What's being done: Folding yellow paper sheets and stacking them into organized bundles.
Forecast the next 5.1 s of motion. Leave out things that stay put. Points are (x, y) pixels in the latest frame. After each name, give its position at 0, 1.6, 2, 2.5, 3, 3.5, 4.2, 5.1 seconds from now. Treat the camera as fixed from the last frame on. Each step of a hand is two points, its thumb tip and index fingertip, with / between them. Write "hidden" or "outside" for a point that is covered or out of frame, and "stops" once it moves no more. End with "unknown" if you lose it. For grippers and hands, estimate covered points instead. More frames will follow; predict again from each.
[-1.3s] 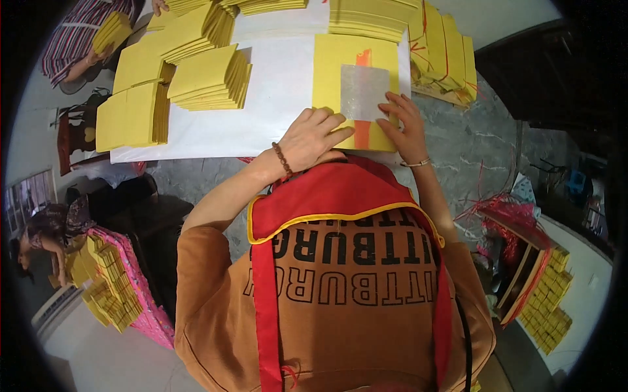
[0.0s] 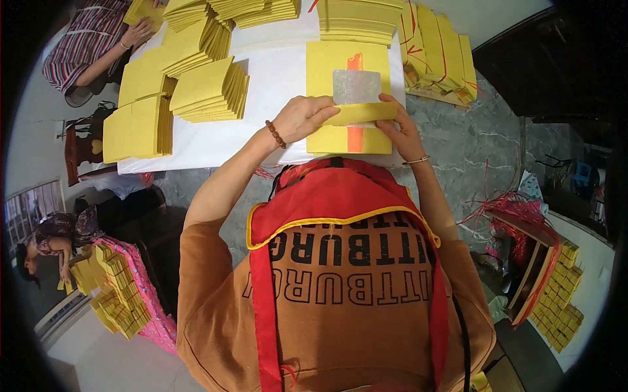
yellow paper sheet with silver foil: (353, 90) (350, 103) (350, 101) (352, 103) (351, 99) (283, 64) (217, 85) (198, 79)
left hand: (337, 114)/(329, 114) (320, 107)/(323, 107) (324, 97)/(317, 81) (359, 125)/(362, 97) (351, 128)/(360, 103) (269, 85)/(277, 61) (207, 110)/(217, 86) (328, 156)/(335, 127)
right hand: (379, 125)/(376, 110) (378, 109)/(387, 92) (378, 110)/(386, 95) (370, 129)/(381, 105) (361, 148)/(367, 117) (412, 119)/(405, 107) (402, 123)/(398, 114) (385, 127)/(384, 116)

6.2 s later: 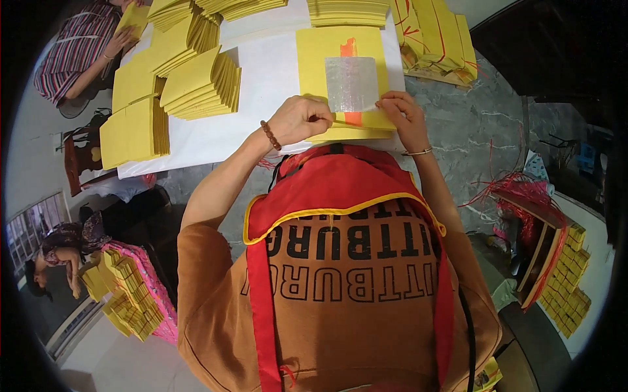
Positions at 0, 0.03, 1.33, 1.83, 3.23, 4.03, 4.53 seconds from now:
yellow paper sheet with silver foil: (344, 81) (345, 81) (346, 78) (349, 108) (345, 90) stops
left hand: (323, 125)/(326, 124) (323, 124)/(326, 124) (318, 124)/(325, 96) (303, 132)/(320, 120) (310, 87)/(302, 100) (357, 109)/(354, 78) (340, 93)/(340, 68)
right hand: (387, 105)/(379, 103) (388, 105)/(379, 103) (383, 110)/(380, 100) (384, 133)/(378, 123) (373, 97)/(376, 82) (360, 116)/(366, 89) unknown

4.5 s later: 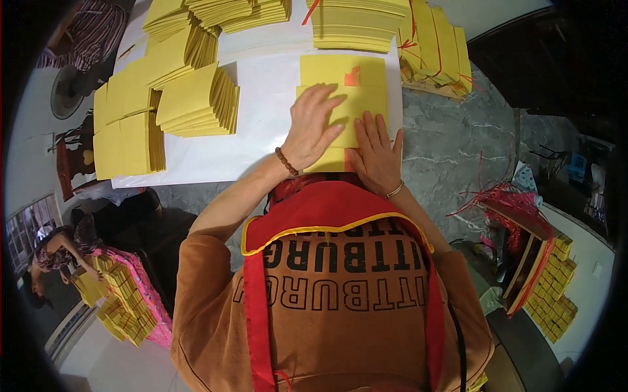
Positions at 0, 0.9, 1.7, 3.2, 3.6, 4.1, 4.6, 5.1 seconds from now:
yellow paper sheet with silver foil: (343, 117) (244, 75) hidden hidden hidden hidden hidden hidden
stack of folded yellow papers: (197, 101) (197, 101) (216, 100) (235, 123) (240, 110) (255, 90) (237, 97) (235, 102)
left hand: (340, 124)/(341, 98) (224, 97)/(232, 73) (184, 100)/(179, 98) (223, 151)/(199, 109) (221, 140)/(210, 108) (156, 113)/(173, 86) (189, 106)/(190, 92) (190, 103)/(187, 98)

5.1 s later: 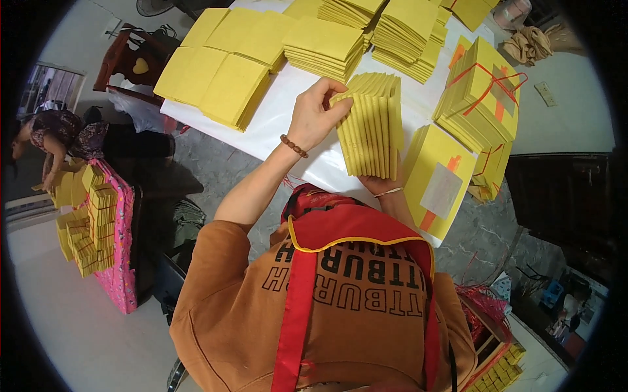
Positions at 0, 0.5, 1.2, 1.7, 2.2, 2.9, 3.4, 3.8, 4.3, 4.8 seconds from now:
stack of folded yellow papers: (371, 125) (366, 127) (378, 120) (394, 89) (387, 83) stops
left hand: (348, 101)/(341, 93) (354, 105)/(337, 95) (357, 105)/(342, 94) (372, 82)/(360, 89) (369, 81)/(356, 88) (368, 69)/(351, 82) (345, 77)/(352, 86) (361, 116)/(373, 125) (402, 160)/(405, 159) (405, 160)/(407, 163)
right hand: (390, 137)/(366, 128) (390, 141)/(364, 131) (395, 138)/(384, 131) (408, 98)/(402, 98) (400, 87)/(395, 93) (412, 75)/(403, 85) (421, 75)/(403, 77) (446, 128)/(440, 122) (468, 200)/(456, 187) (460, 193)/(451, 179)

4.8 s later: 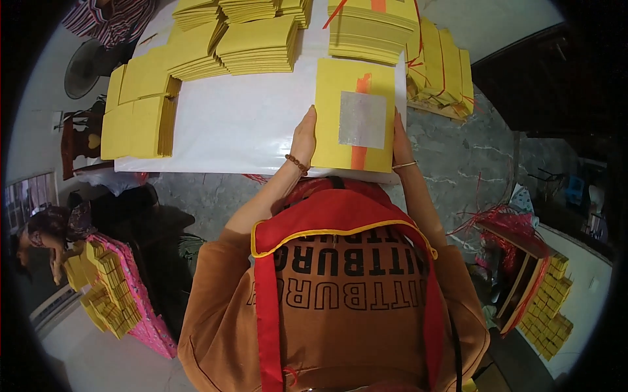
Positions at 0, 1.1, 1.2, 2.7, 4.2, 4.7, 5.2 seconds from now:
left hand: (312, 108)/(325, 110) (342, 163)/(344, 153) (343, 162)/(343, 153) (336, 145)/(335, 148) (343, 170)/(361, 155) (343, 157)/(347, 141) (319, 138)/(339, 129)
right hand: (398, 112)/(385, 104) (385, 146)/(382, 143) (385, 145)/(382, 143) (379, 160)/(381, 136) (385, 143)/(381, 133) stops

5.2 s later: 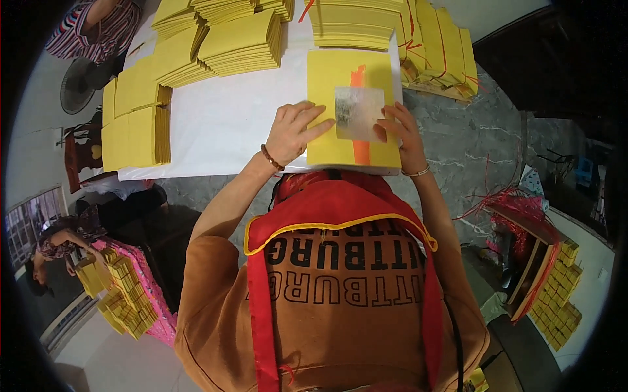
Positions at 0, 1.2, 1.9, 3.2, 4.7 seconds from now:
yellow paper sheet with silver foil: (355, 114) (351, 107) (351, 105) (248, 116) (248, 116)
left hand: (311, 132)/(331, 122) (320, 110)/(317, 104) (363, 135)/(367, 106) (253, 137)/(258, 115) (338, 148)/(338, 146)
right hand: (382, 136)/(381, 125) (378, 127)/(385, 110) (368, 151)/(379, 126) (393, 134)/(389, 121) (394, 128)/(378, 137)

